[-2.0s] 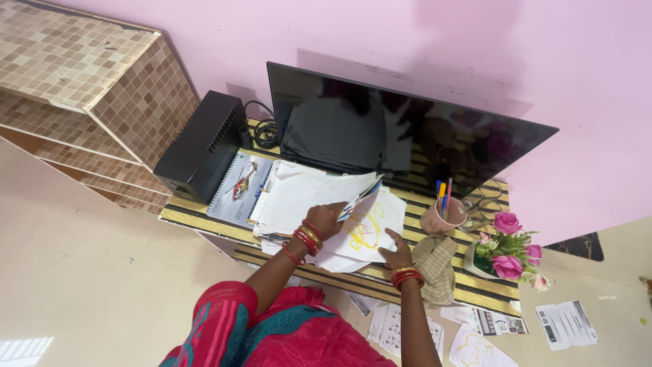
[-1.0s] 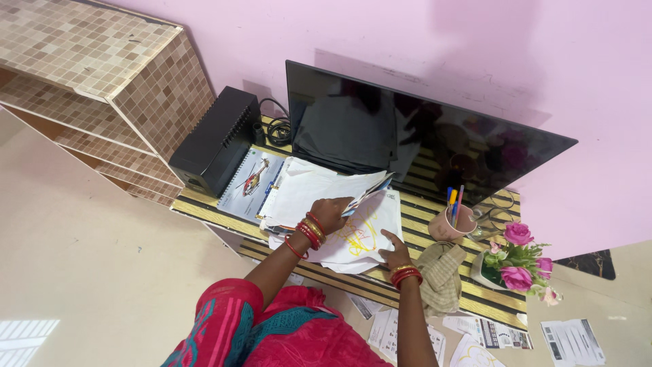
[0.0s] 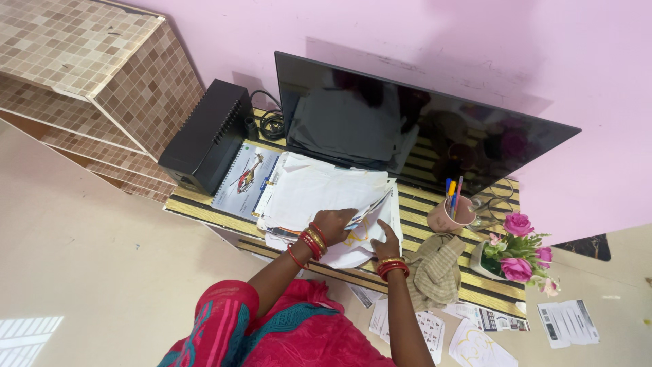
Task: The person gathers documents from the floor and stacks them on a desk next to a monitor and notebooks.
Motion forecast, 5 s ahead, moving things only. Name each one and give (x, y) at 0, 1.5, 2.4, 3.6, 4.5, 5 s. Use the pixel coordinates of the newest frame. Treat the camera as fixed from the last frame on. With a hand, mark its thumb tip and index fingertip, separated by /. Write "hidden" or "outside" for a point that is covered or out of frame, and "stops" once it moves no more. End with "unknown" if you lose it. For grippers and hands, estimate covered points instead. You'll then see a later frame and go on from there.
stack of white papers: (324, 196) (325, 207) (325, 202) (335, 206) (330, 204) (335, 211)
left hand: (351, 228)/(356, 210) (290, 231)/(269, 227) (273, 193)/(266, 186) (304, 164)/(300, 156) (295, 163)/(292, 159) (297, 177)/(292, 163)
right hand: (372, 241)/(378, 220) (386, 240)/(391, 239) (309, 272)/(318, 236) (364, 247)/(383, 234) (368, 242)/(389, 233) (373, 239)/(393, 237)

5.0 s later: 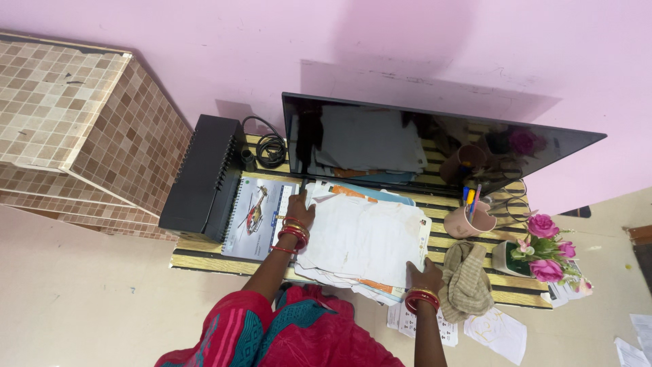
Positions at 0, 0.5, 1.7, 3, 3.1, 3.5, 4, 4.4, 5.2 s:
left hand: (314, 205)/(305, 190) (318, 214)/(308, 200) (320, 233)/(304, 216) (324, 245)/(303, 222) (324, 246)/(303, 222) (262, 230)/(244, 215) (245, 237)/(221, 223) (242, 237)/(225, 229) (232, 232)/(227, 229)
right hand: (408, 262)/(427, 257) (416, 240)/(422, 231) (400, 276)/(420, 248) (398, 260)/(418, 243) (397, 259)/(417, 243) (360, 248)/(362, 239) (274, 233)/(281, 222) (275, 240)/(278, 233) (281, 245)/(285, 232)

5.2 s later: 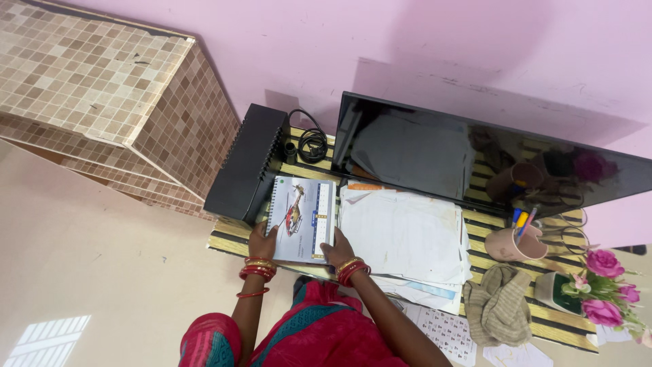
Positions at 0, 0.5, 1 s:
left hand: (276, 225)/(271, 222) (297, 235)/(278, 218) (378, 239)/(379, 215)
right hand: (322, 246)/(326, 234) (326, 253)/(325, 252) (384, 275)/(398, 254)

